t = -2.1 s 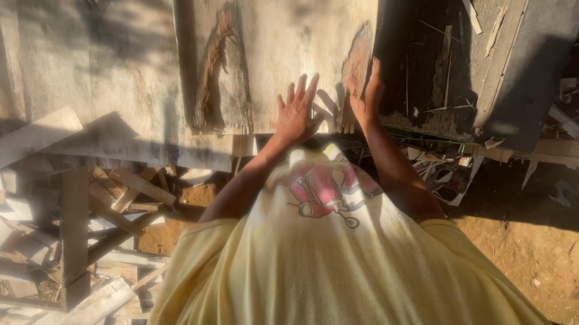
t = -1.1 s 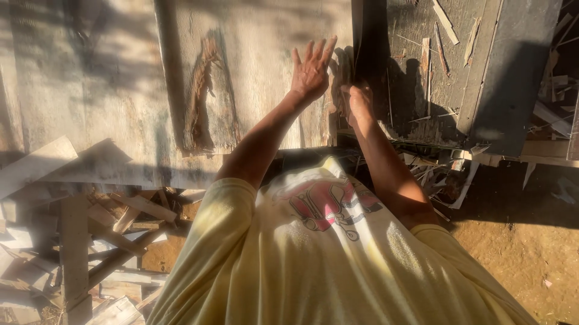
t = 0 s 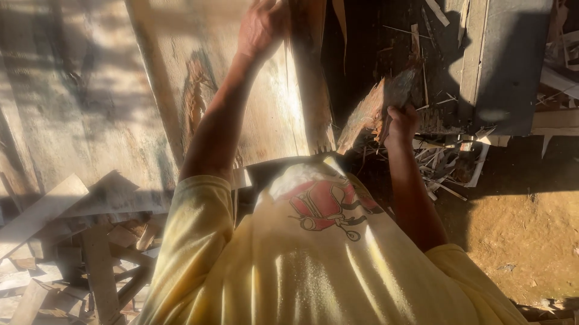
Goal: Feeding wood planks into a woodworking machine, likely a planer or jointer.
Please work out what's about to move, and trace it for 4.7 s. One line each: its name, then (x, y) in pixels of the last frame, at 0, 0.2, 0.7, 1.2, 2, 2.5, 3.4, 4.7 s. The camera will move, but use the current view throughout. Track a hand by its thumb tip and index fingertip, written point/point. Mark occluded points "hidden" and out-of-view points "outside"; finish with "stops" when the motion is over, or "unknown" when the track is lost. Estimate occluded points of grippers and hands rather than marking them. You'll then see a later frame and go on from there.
wide veneer sheet with dark knot: (222, 77) (222, 74) (227, 79) (245, 63) (204, 86) (184, 99) (147, 168) (159, 148)
ragged gray-stained veneer piece: hidden hidden hidden hidden (295, 69) (301, 41) (291, 55) (284, 67)
left hand: (289, 14)/(290, 3) (279, 13)/(281, 13) (278, 18)/(282, 19) (334, 66)/(319, 26) (231, 60)/(232, 64) (119, 58)/(127, 57) (138, 214)/(134, 218) (215, 90)/(198, 72)
right hand: (389, 108)/(393, 105) (398, 106)/(397, 102) (311, 91)/(324, 66) (301, 85)/(304, 63) (310, 94)/(320, 80) (338, 88)/(346, 83) (321, 120)/(329, 108) (296, 129)/(297, 118)

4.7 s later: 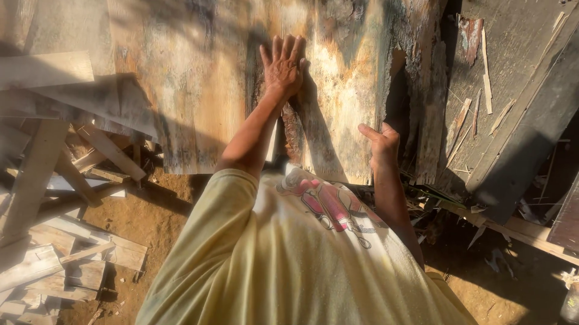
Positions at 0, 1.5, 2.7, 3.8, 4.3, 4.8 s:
wide veneer sheet with dark knot: (217, 77) (213, 67) (213, 56) (200, 63) stops
ragged gray-stained veneer piece: (385, 72) (372, 65) (396, 56) (385, 84) (394, 78) (377, 80)
long curling bark strip: hidden hidden outside (329, 64) (521, 52) hidden
left hand: (304, 59)/(297, 36) (296, 30)/(296, 5) (300, 103)/(280, 76) (332, 137)/(333, 107) (326, 129)/(339, 106) (340, 87)/(329, 61)
right hand: (361, 126)/(364, 119) (358, 112)/(367, 115) (311, 14)/outside (341, 83)/(343, 72) (534, 138)/(534, 114) unknown

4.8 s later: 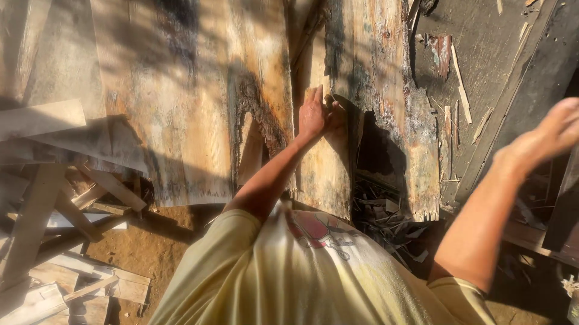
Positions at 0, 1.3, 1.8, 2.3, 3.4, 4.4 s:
wide veneer sheet with dark knot: (199, 90) (199, 90) (200, 98) (200, 90) (181, 94) (214, 77)
ragged gray-stained veneer piece: (371, 99) hidden (338, 72) stops
thin dark veneer strip: hidden (333, 61) (469, 57) hidden hidden hidden

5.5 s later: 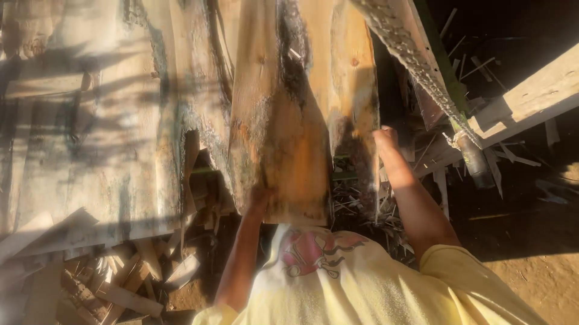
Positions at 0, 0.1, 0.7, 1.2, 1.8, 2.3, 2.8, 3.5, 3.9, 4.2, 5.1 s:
wide veneer sheet with dark knot: (303, 104) (303, 104) (315, 113) (329, 114) (319, 127) (324, 118) (331, 122) (329, 118) (336, 114) (335, 120) (328, 125)
green cutter lever with blade: (448, 86) (448, 86) (448, 86) (448, 86) (448, 86) (448, 86) (455, 94) (477, 75) (471, 79) (467, 78) (462, 86)
left hand: (275, 189)/(272, 188) (275, 189)/(273, 189) (283, 186)/(283, 187) (308, 185)/(305, 181) (283, 188)/(285, 187) (305, 194)/(305, 191) (310, 184)/(306, 173) (306, 177)/(296, 165) (305, 162)/(305, 146) (313, 151)/(302, 140) (306, 148)/(302, 142)
right hand: (372, 131)/(376, 129) (375, 138)/(380, 136) (389, 161)/(392, 152) (403, 166)/(411, 153) (399, 173)/(394, 169) (404, 175)/(402, 173) (468, 153)/(447, 151) (474, 163)/(469, 144) (472, 167)/(467, 144) (472, 164)/(467, 142) (461, 171)/(459, 146)

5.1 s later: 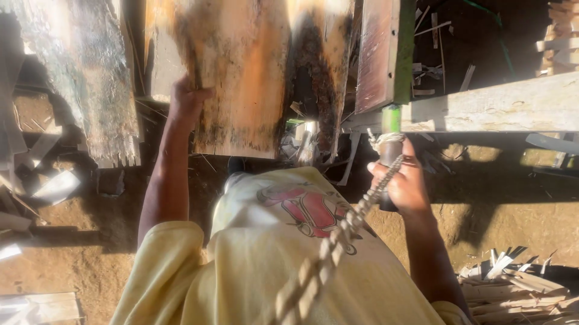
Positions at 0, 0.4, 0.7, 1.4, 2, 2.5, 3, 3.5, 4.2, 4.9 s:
wide veneer sheet with dark knot: (249, 63) (250, 54) (230, 54) (237, 44) (223, 29) (212, 20) (209, 22) (210, 19) (228, 35) (275, 49)
green cutter lever with blade: (396, 77) (353, 91) (401, 79) (397, 81) (407, 79) (407, 79) (401, 72) (398, 71) (398, 82) (398, 82)
left hand: (212, 90)/(210, 80) (213, 92)/(208, 77) (191, 100)/(186, 88) (319, 64)/(305, 32) (296, 37)/(291, 18) (270, 26)/(264, 23) (244, 21)/outside (267, 32)/(272, 21) (189, 127)/(172, 124) (226, 135)/(227, 132)
right hand: (373, 168)/(384, 137) (327, 166)/(336, 153) (363, 157)/(368, 146) (359, 173)/(347, 165) (369, 168)/(355, 160) (369, 164)/(356, 154) (363, 166)/(353, 156) (364, 162)/(351, 153) (313, 142)/(313, 139) (349, 148)/(344, 146)

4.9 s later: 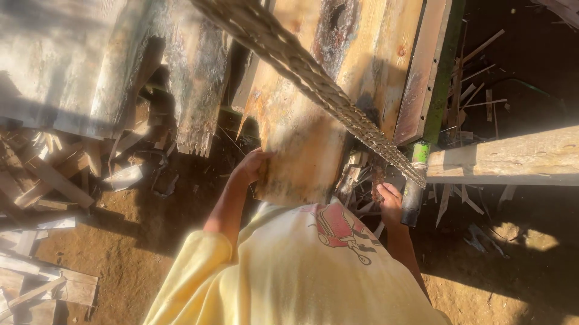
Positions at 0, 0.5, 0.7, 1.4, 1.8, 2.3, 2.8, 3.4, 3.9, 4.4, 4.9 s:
wide veneer sheet with dark knot: (326, 90) (321, 90) (318, 91) (318, 101) (298, 81) (288, 64) (303, 56) (308, 61) (299, 62) (270, 77) (259, 108)
green cutter lever with blade: (430, 113) (423, 110) (426, 110) (436, 114) (428, 118) (449, 124) (445, 133) (442, 128) (424, 137) (452, 133) (452, 133)
left hand: (274, 151)/(275, 150) (282, 153)/(282, 142) (282, 153)/(287, 140) (268, 134)/(268, 137) (264, 117)/(262, 119) (229, 124)/(227, 125) (247, 126)/(244, 126) (252, 135)/(250, 135) (249, 137)/(249, 130) (229, 140)/(228, 132) (198, 174)/(190, 165)
right hand: (381, 184)/(377, 183) (408, 199)/(401, 186) (392, 200)/(401, 189) (398, 202)/(405, 182) (371, 199)/(381, 176) (370, 203)/(384, 174) (370, 203)/(382, 187) (367, 200)/(379, 186) (356, 196)/(369, 182) (348, 179)/(350, 174) (340, 159)/(341, 150)

